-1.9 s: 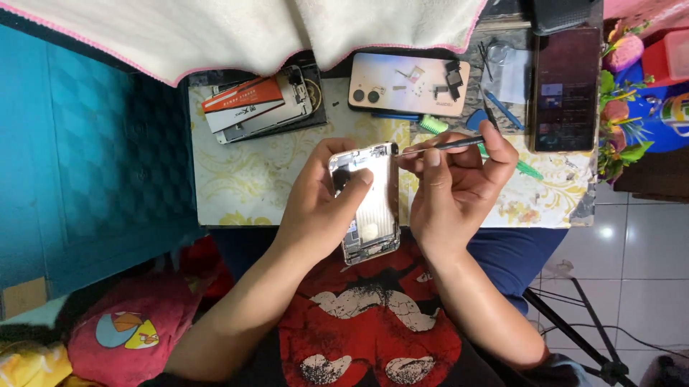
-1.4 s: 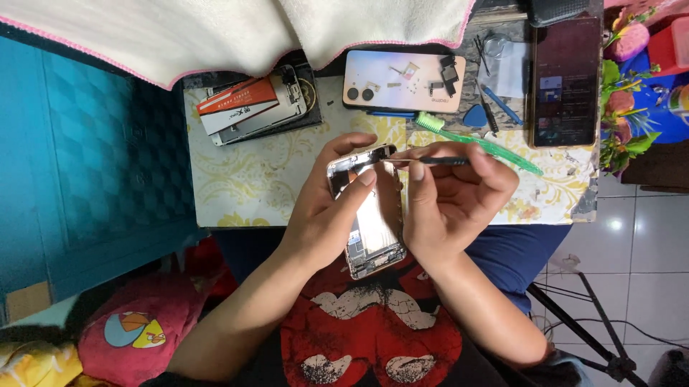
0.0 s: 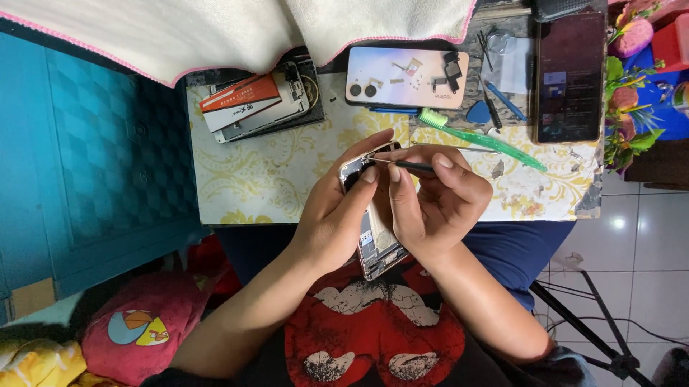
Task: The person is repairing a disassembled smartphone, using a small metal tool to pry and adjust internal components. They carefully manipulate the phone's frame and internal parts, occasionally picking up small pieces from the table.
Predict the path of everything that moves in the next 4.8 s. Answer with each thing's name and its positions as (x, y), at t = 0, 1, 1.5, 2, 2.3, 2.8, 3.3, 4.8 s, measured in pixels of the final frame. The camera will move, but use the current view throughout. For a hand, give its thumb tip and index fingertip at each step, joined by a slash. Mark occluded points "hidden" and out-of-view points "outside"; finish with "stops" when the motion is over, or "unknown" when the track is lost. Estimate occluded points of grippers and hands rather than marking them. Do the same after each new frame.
opened silver smartphone frame: (376, 213) (365, 202) (359, 207) (347, 204) (345, 207) (332, 204) stops
small black precision screwdriver: (409, 166) (395, 161) (384, 167) (379, 174) (377, 170) (363, 169) (354, 171) (350, 157)
left hand: (375, 170)/(390, 136) (362, 162)/(372, 131) (356, 166)/(364, 135) (346, 163)/(354, 134) (341, 166)/(351, 136) (328, 162)/(339, 135) (332, 169)/(340, 142) (335, 166)/(349, 137)
right hand: (402, 173)/(441, 164) (402, 174)/(419, 170) (383, 172)/(411, 172) (368, 180)/(384, 165) (369, 170)/(380, 162) (361, 167)/(367, 165) (352, 168)/(360, 168) (349, 162)/(362, 161)

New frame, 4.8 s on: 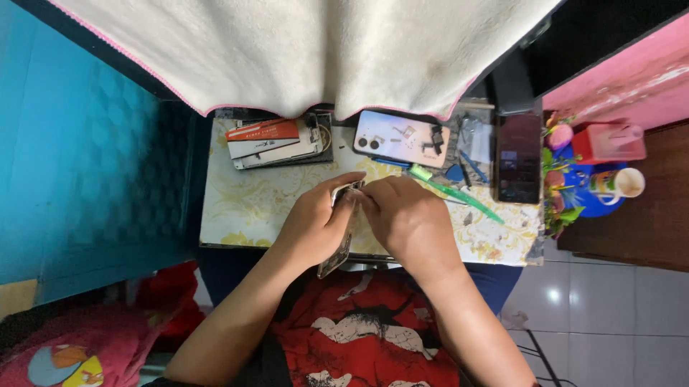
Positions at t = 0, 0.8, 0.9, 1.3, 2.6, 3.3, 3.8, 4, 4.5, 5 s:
opened silver smartphone frame: (343, 231) (347, 233) (345, 233) (343, 237) (335, 231) (336, 231) (337, 227) (329, 227) (338, 226) (344, 229)
small black precision screwdriver: (362, 191) hidden hidden hidden hidden (408, 192) (425, 216) (429, 213) (438, 205) (437, 206)
left hand: (352, 196)/(363, 175) (341, 199)/(357, 179) (342, 200)/(358, 179) (344, 199)/(361, 180) (335, 198)/(349, 183) (337, 193)/(361, 167) (340, 187)/(358, 171) (336, 187)/(351, 174) (349, 195)/(353, 184) (355, 201)/(360, 183)
right hand: (360, 195)/(371, 195) (360, 205)/(369, 209) (354, 201)/(369, 207) (353, 195)/(362, 193) (346, 198)/(353, 187) (408, 189)/(402, 190) (412, 212)/(411, 209) (421, 209)/(416, 202) (432, 206)/(427, 201) (431, 206)/(425, 203)

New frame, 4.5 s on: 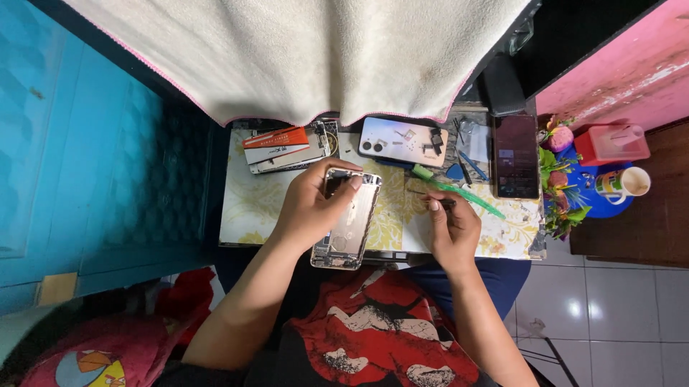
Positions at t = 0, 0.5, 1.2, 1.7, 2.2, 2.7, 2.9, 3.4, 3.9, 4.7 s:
opened silver smartphone frame: (347, 219) (352, 220) (363, 205) stops
small black precision screwdriver: (440, 199) (439, 200) (440, 194) (446, 191) (450, 190) (450, 191) (451, 192) (451, 192) (465, 180) (444, 194)
left hand: (356, 187)/(359, 177) (361, 191)/(365, 175) (388, 195)/(394, 164) (390, 211)/(399, 177) (411, 163)/(412, 144) (410, 161)/(412, 143) (410, 162)/(414, 146) (413, 151)/(413, 144) (415, 171)/(419, 170) (403, 197)/(404, 193)
right hand: (435, 199)/(430, 196) (433, 200)/(428, 197) (426, 201)/(457, 179) (433, 197)/(460, 183) (439, 196)/(465, 182) (438, 197)/(463, 183) (437, 197)/(463, 183) (437, 196)/(463, 183) (453, 188)/(488, 172) (433, 197)/(472, 182)

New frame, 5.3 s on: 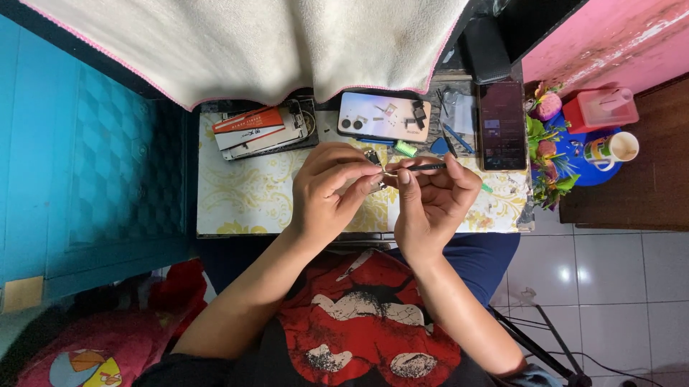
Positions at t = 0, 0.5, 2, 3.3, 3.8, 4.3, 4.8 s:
opened silver smartphone frame: (344, 181) (344, 181) (370, 210) (367, 216) (368, 217) (366, 212) (363, 214)
small black precision screwdriver: (420, 168) (424, 155) (429, 161) (406, 171) (409, 166) (407, 156) (403, 150)
left hand: (378, 173)/(379, 168) (381, 172)/(373, 137) (372, 175)/(373, 154) (363, 177)/(380, 151) (361, 172)/(377, 145) (355, 165)/(367, 145) (352, 157)/(367, 162)
right hand: (407, 172)/(446, 156) (416, 162)/(446, 147) (422, 166)/(461, 151) (389, 174)/(430, 166) (400, 171)/(441, 160) (404, 161)/(439, 148) (403, 156)/(431, 144)

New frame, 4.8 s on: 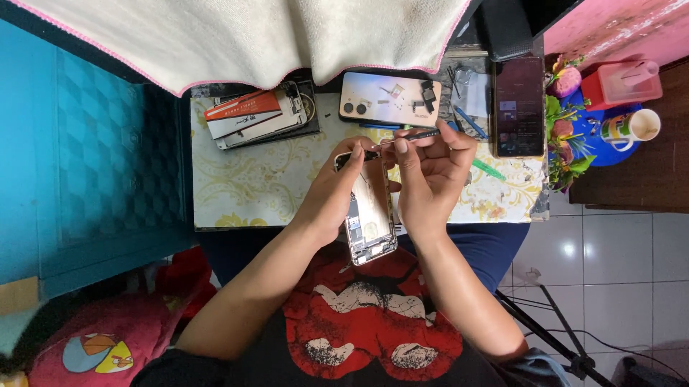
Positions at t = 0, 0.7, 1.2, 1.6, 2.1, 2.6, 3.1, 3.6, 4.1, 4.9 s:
small black precision screwdriver: (411, 138) (409, 142) (407, 145) (406, 149) (406, 149) (406, 153) (402, 159) (400, 164) stops
left hand: (355, 147)/(371, 151) (364, 151)/(372, 154) (363, 149)/(370, 150) (362, 153)/(369, 154) (360, 153)/(373, 152) (365, 173)/(379, 136) (364, 176)/(383, 139) stops
right hand: (411, 144)/(442, 131) (405, 148)/(438, 134) (403, 152)/(436, 138) (399, 154)/(434, 144) (403, 152)/(439, 142) (399, 158)/(436, 146) (392, 163)/(425, 156) (389, 167)/(421, 162) stops

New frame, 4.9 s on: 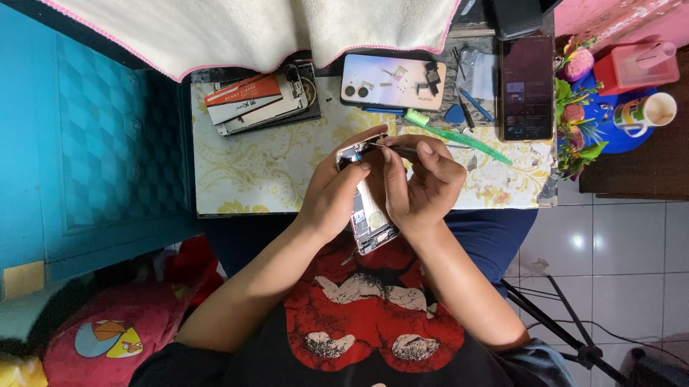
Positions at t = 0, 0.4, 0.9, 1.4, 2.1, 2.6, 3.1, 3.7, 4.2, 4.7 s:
opened silver smartphone frame: (368, 197) (367, 195) (356, 187) (358, 192) (361, 203) (361, 205) stops
small black precision screwdriver: (401, 148) (397, 149) (391, 150) (392, 152) (399, 154) (419, 147) (415, 143) (407, 148) stops
left hand: (365, 163)/(382, 126) (363, 163)/(381, 125) (346, 151)/(359, 119) (343, 150)/(351, 114) (345, 140)/(361, 142) (352, 139)/(366, 147) (357, 145)/(367, 152) (357, 147)/(368, 149) stops
right hand: (392, 152)/(424, 144) (398, 153)/(417, 145) (377, 151)/(390, 144) (396, 154)/(404, 149) (403, 153)/(413, 150) (420, 152)/(430, 147) (403, 147)/(449, 117) (396, 148)/(433, 135) stops

